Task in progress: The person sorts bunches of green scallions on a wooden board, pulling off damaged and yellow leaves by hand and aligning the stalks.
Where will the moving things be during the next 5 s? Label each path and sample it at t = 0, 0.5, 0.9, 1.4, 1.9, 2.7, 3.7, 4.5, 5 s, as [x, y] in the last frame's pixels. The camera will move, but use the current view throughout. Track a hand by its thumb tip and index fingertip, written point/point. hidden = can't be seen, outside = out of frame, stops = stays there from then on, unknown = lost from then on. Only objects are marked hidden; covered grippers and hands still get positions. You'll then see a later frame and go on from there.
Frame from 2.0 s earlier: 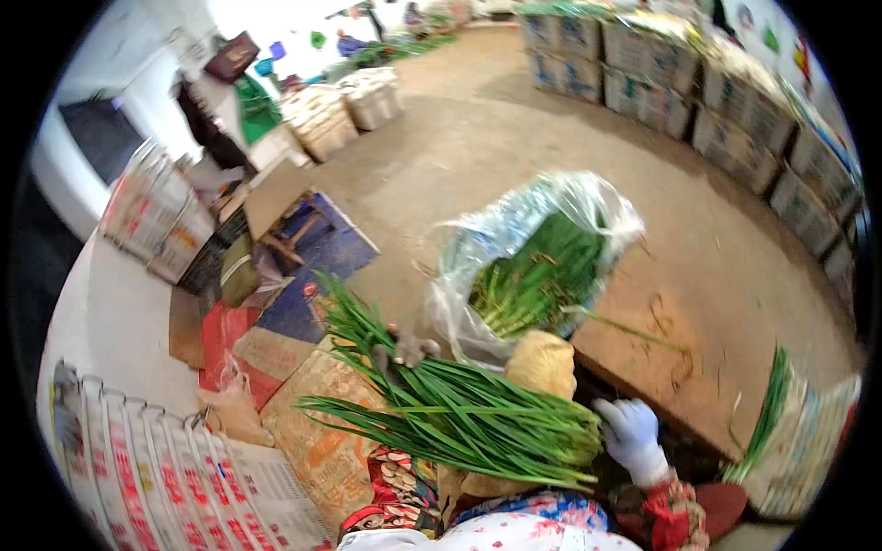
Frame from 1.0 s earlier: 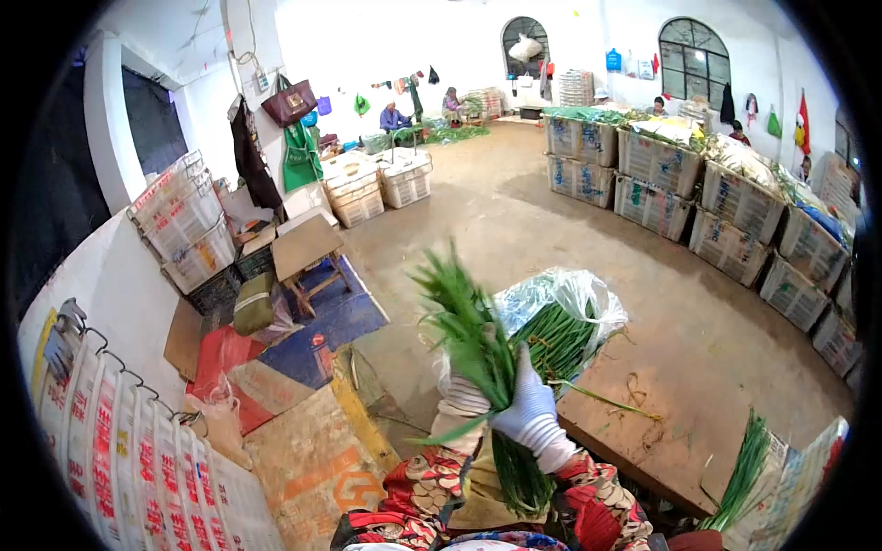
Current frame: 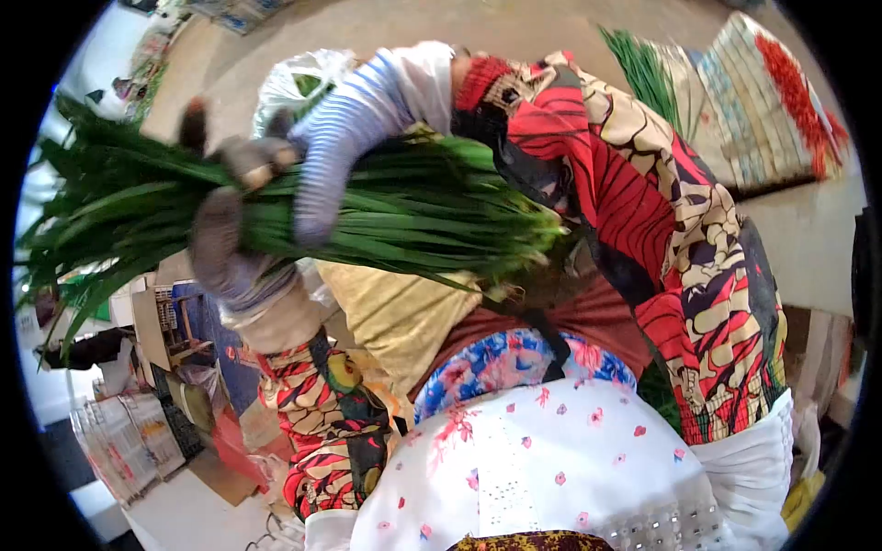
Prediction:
bunch of green scallions: [296, 204] [308, 281] [311, 291] stops
left hand: [223, 214]/[211, 103] [181, 323]/[180, 296] [184, 336]/[182, 312] [191, 341]/[193, 321] [190, 336]/[188, 309] [195, 339]/[198, 322] [196, 343]/[199, 328] [194, 337]/[200, 322] [197, 340]/[201, 329]
right hand: [314, 220]/[310, 195] [487, 211]/[468, 210] [450, 248]/[444, 237] [443, 212]/[432, 192] [415, 240]/[422, 230] [439, 232]/[438, 228] [417, 233]/[410, 233] [404, 263]/[397, 234] [597, 222]/[598, 214]

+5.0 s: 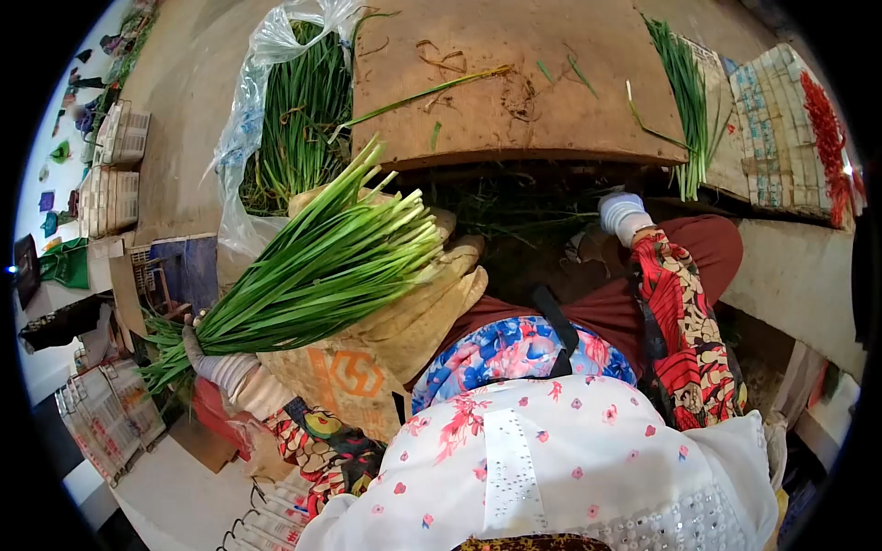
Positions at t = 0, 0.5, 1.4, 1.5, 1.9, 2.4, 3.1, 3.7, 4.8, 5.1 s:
bunch of green scallions: [306, 275] [295, 277] [311, 272] [314, 270] [309, 272] [302, 266] [304, 264] [322, 256] [315, 250] [313, 245]
left hand: [185, 330]/[189, 318] [182, 329]/[185, 316] [202, 319]/[205, 312] [203, 319]/[206, 311] [194, 326]/[198, 318] [190, 325]/[195, 322] [195, 316]/[200, 310] [212, 315]/[225, 303] [224, 315]/[238, 298] [224, 313]/[238, 297]
right hand: [605, 220]/[606, 212] [372, 269]/[377, 256] [496, 165]/[482, 168] [511, 164]/[501, 162] [425, 260]/[443, 231] [414, 257]/[413, 238] [431, 222]/[424, 194] [452, 261]/[443, 188] [568, 162]/[566, 157] [471, 227]/[461, 199]

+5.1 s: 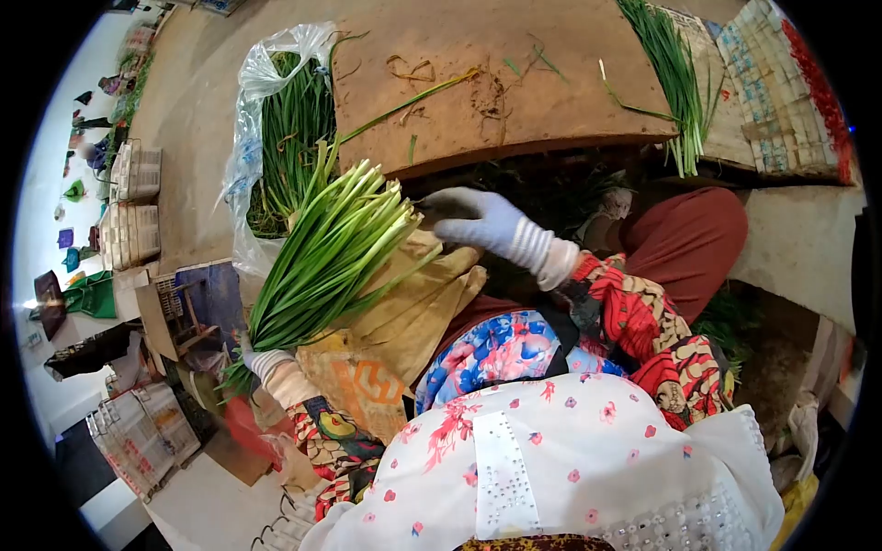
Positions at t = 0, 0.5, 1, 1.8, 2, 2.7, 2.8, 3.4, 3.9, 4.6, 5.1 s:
bunch of green scallions: [320, 262] [323, 272] [316, 267] [325, 285] [325, 285] [330, 291] [327, 292] [304, 294] [298, 299] [279, 305] [284, 307]
single scallion leaf: [386, 287] [448, 242] hidden hidden hidden hidden hidden hidden hidden hidden hidden
left hand: [242, 330]/[254, 315] [236, 334]/[249, 320] [233, 333]/[243, 317] [229, 344]/[225, 333] [222, 346]/[222, 335] [225, 346]/[222, 332] [224, 347]/[223, 335] [221, 345]/[212, 321] [215, 360]/[214, 341] [197, 382]/[184, 358] [198, 380]/[189, 358]
right hand: [443, 231]/[435, 206] [541, 187]/[543, 180] [395, 223]/[394, 200] [419, 230]/[416, 221] [420, 237]/[412, 224] [438, 250]/[435, 234] [441, 253]/[431, 237] [410, 252]/[396, 233] [395, 263]/[389, 259] [356, 270]/[370, 256] [508, 275]/[485, 272]

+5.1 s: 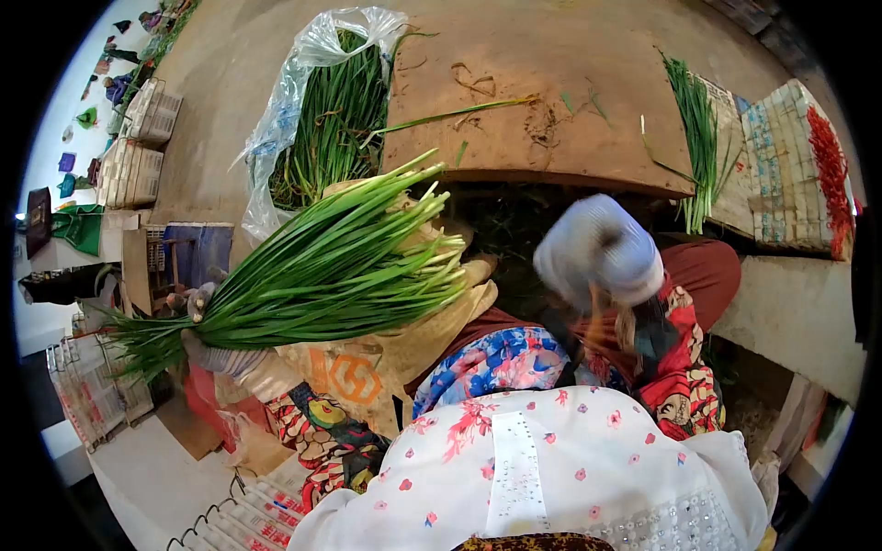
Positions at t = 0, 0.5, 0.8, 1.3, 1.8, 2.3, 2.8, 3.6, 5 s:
bunch of green scallions: [306, 275] [320, 272] [324, 271] [333, 269] [337, 272] [335, 265] [344, 264] [337, 272] [325, 273]
left hand: [191, 332]/[186, 306] [198, 326]/[190, 289] [204, 318]/[208, 295] [207, 308]/[214, 293] [215, 310]/[228, 301] [229, 234]/[243, 215] [234, 224]/[245, 204] [226, 303]/[227, 283] [207, 315]/[204, 280]
right hand: [576, 275]/[551, 271] [449, 215]/[438, 209] [431, 236]/[424, 226] [427, 246]/[417, 228] [524, 227]/[518, 210] [430, 248]/[423, 239] [439, 280]/[425, 269] [512, 199]/[502, 208] [515, 240]/[520, 191]

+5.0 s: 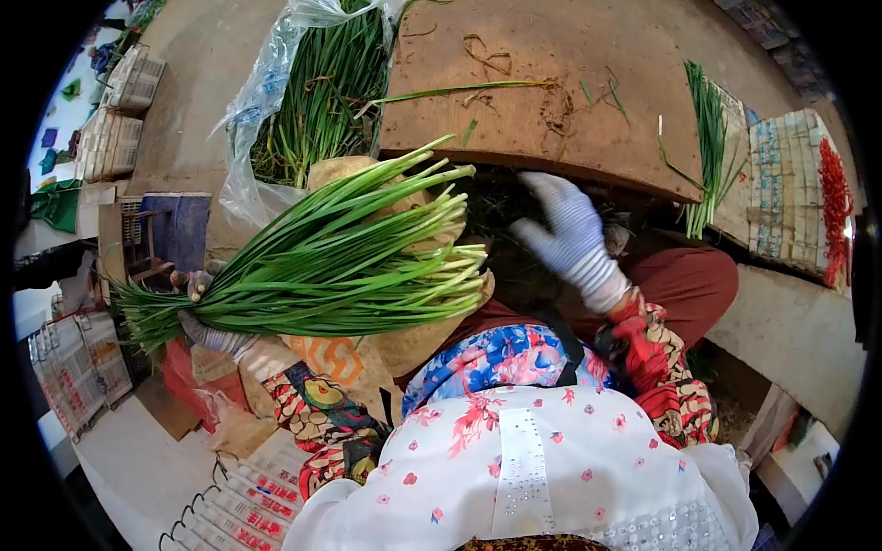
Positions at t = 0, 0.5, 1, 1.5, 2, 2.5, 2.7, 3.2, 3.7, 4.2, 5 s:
bunch of green scallions: [314, 262] [531, 90] [379, 201] [306, 234] [311, 240] [306, 239] [312, 236] [325, 240] [325, 238] [327, 237] [318, 235]
left hand: [183, 313]/[179, 274] outside [137, 159]/[166, 109] [177, 298]/[180, 291] [182, 304]/[185, 300] [179, 297]/[184, 293] [184, 296]/[190, 289] [190, 301]/[194, 290] [191, 311]/[196, 295] [214, 310]/[224, 287] [209, 315]/[218, 289]
right hand: [527, 235]/[538, 183] [458, 168]/[453, 51] [529, 136]/[476, 83] [492, 287]/[483, 271] [508, 279]/[493, 254] [430, 290]/[428, 276] [471, 273]/[466, 278] [568, 237]/[567, 223] [454, 287]/[450, 280] [495, 303]/[483, 284] [444, 319]/[433, 310]

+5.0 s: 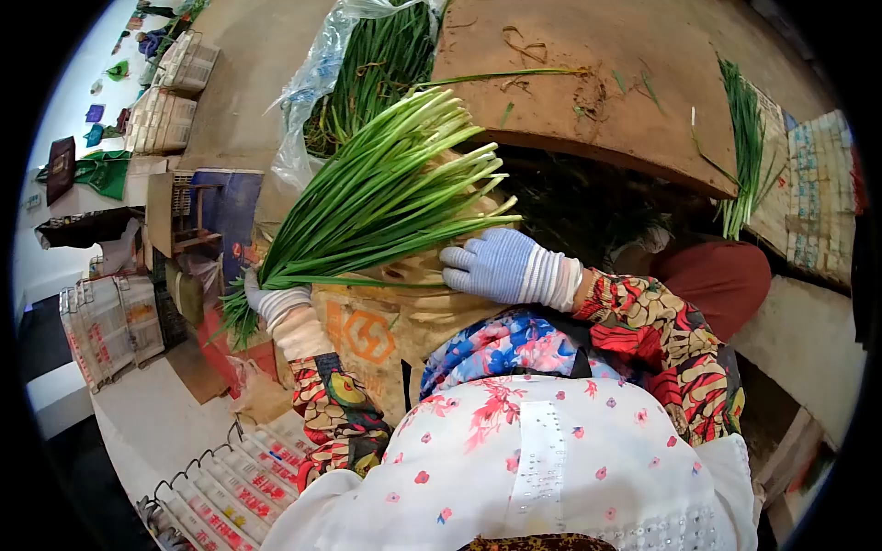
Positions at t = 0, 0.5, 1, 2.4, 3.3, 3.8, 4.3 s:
single scallion leaf: [365, 282] [525, 249] hidden hidden hidden hidden hidden
left hand: [248, 267]/[260, 245] [254, 263]/[267, 242] [252, 267]/[268, 248] [249, 264]/[265, 242] [250, 257]/[263, 238] [244, 273]/[251, 264] [244, 260]/[248, 245]
right hand: [469, 283]/[459, 274] [619, 234]/[617, 226] [493, 236]/[494, 218] [461, 278]/[458, 274] [531, 201]/[529, 182] [469, 221]/[477, 213] [545, 269]/[534, 257]

